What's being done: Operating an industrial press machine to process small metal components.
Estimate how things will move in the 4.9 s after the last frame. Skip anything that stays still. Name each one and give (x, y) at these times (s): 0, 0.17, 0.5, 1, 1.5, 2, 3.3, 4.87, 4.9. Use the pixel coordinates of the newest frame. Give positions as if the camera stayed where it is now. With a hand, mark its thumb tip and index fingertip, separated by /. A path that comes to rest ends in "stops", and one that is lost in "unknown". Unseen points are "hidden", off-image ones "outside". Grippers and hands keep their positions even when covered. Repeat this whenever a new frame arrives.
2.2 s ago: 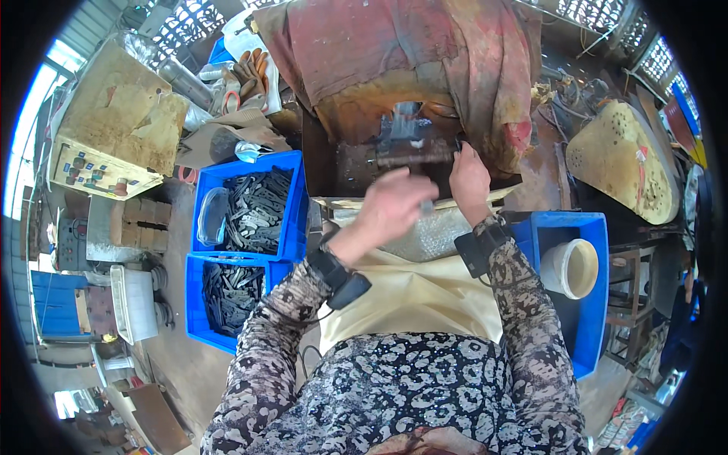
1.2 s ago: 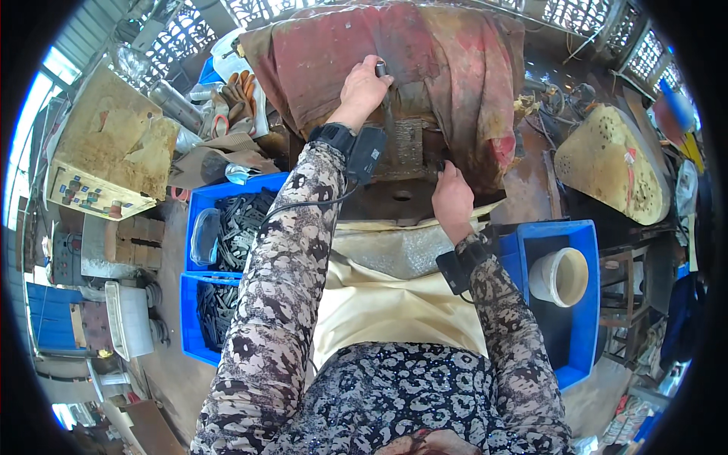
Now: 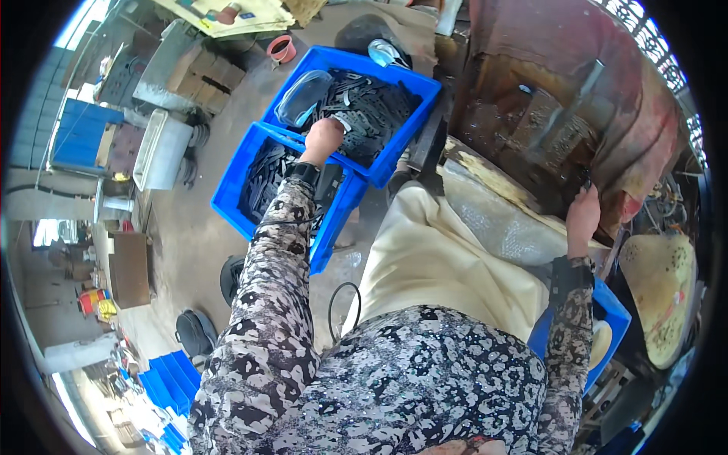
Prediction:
left hand: (338, 132)/(341, 130) (318, 135)/(322, 129) (293, 175)/(295, 168) (324, 183)/(325, 181) (323, 189)/(323, 185) (328, 187)/(329, 184) (298, 177)/(299, 178) (384, 116)/(375, 117) (388, 115)/(377, 117)

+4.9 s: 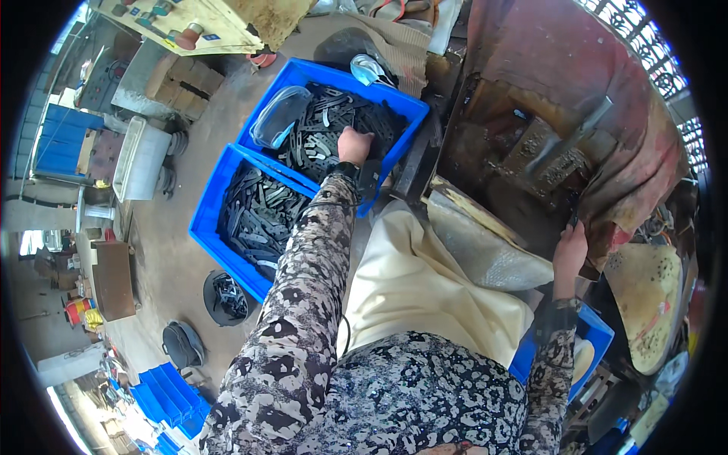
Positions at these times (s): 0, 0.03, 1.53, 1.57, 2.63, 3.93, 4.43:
bundle of dark metal blades: (573, 218) (573, 218) (571, 211) (564, 204) (577, 212) stops
flat dark metal blade: hidden hidden hidden hidden hidden (333, 196) (403, 164)
left hand: (362, 135)/(352, 136) (367, 135)/(355, 135) (334, 137)/(328, 139) (322, 142)/(316, 143) (330, 174)/(330, 177) (332, 197)/(327, 177) (389, 195)/(399, 175)

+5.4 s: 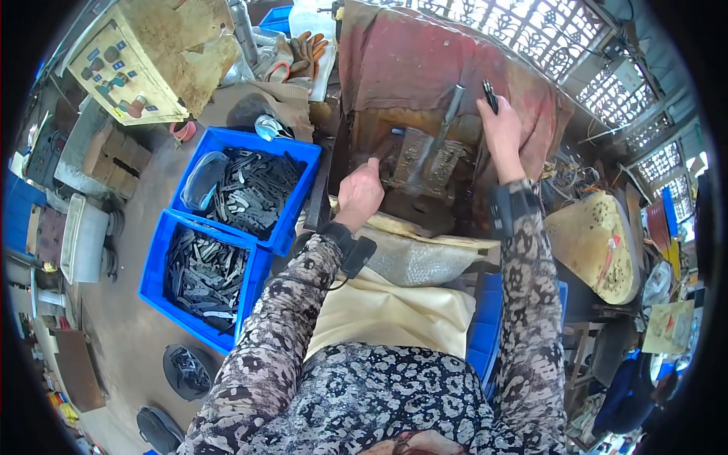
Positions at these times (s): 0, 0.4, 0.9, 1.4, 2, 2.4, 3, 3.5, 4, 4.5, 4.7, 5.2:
hinged metal fixture with lever handle: (438, 144) (435, 147) (438, 148) (437, 147) (436, 147) (436, 147) (435, 147) (436, 146) (433, 159) (432, 208) (434, 215) (437, 222)
bundle of dark metal blades: (490, 98) (454, 82) (453, 79) (451, 78) (451, 78) (452, 78) (451, 77) (452, 76) (462, 117) (430, 260) (423, 276) (465, 240)
flat dark metal blade: (384, 157) (386, 155) (386, 155) (385, 156) (386, 156) (386, 156) (385, 155) (383, 156) (383, 164) (402, 174) (404, 181) (399, 176)
left hand: (374, 176)/(375, 169) (375, 177)/(376, 170) (376, 178)/(377, 170) (376, 178)/(376, 171) (376, 178)/(375, 173) (377, 178)/(376, 174) (375, 178)/(377, 160) (373, 182)/(381, 175) (373, 182)/(380, 172) (381, 174)/(388, 168) (385, 180)/(388, 180) (381, 183)/(378, 184)
right hand: (479, 102)/(489, 104) (450, 89)/(460, 88) stops

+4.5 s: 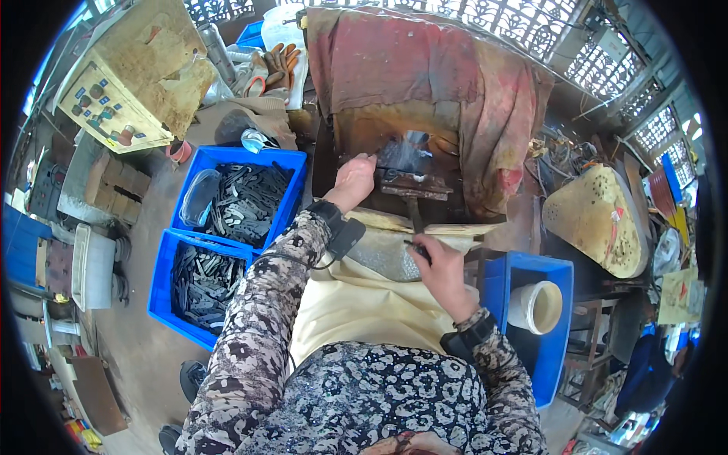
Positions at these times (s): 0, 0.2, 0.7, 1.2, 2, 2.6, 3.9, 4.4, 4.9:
hinged metal fixture with lever handle: (412, 198) (416, 205) (418, 211) (418, 211) (418, 211) (418, 211) (415, 206) (415, 184) (419, 145)
bundle of dark metal blades: (419, 250) (415, 267) (453, 227) (434, 186) (450, 197) (444, 226) (412, 272) (433, 221) (444, 80)
flat dark metal blade: (387, 169) (391, 176) (385, 172) (417, 189) (379, 160) (393, 176) (397, 180) (381, 160) (378, 171)
left hand: (366, 172)/(373, 165) (372, 178)/(375, 178) (368, 181)/(366, 182) (407, 203)/(399, 205) (364, 179)/(375, 167) (377, 177)/(389, 174) (373, 178)/(392, 176) (365, 180)/(374, 165) (370, 183)/(371, 174)
right hand: (413, 252)/(419, 240) (410, 269)/(415, 257) (445, 230)/(439, 227) (427, 185)/(429, 177) (442, 203)/(440, 193) (434, 234)/(430, 227) (411, 277)/(409, 260) (420, 219)/(426, 201) (426, 85)/(432, 85)

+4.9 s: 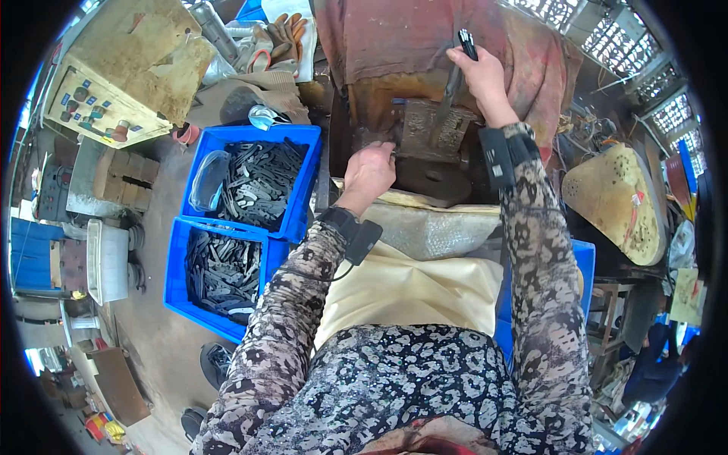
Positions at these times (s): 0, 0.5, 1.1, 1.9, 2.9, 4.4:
bundle of dark metal blades: (468, 47) (459, 35) (470, 163) (495, 219) (486, 222) (488, 221)
flat dark metal blade: (398, 144) (393, 141) (387, 136) (458, 184) (485, 189) hidden
left hand: (390, 158)/(391, 148) (390, 159)/(388, 155) (389, 158)/(388, 154) (448, 170)/(456, 172) (487, 202)/(486, 192) (471, 213)/(474, 206)
right hand: (448, 52)/(454, 52) (441, 41)/(448, 46) (464, 168)/(459, 155) (492, 217)/(484, 211) (485, 239)/(476, 244) (468, 241)/(490, 226)

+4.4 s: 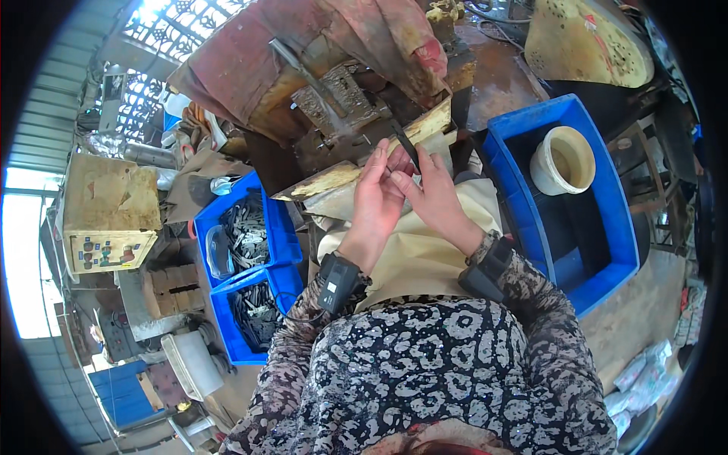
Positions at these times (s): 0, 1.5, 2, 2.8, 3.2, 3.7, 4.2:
bundle of dark metal blades: (407, 147) (361, 126) (365, 94) (324, 97) (315, 106) (334, 90) (344, 95)
left hand: (378, 152)/(387, 142) (343, 144)/(360, 133) (255, 223)/(255, 219) (255, 244)/(252, 237) (267, 256)/(268, 252) (249, 275)/(250, 271) (243, 261)/(241, 255)
right hand: (395, 177)/(421, 149) (372, 150)/(375, 147) (372, 103)/(374, 105) (334, 112)/(332, 110) (329, 120)/(329, 118) (348, 102)/(348, 103) (358, 104)/(357, 105)

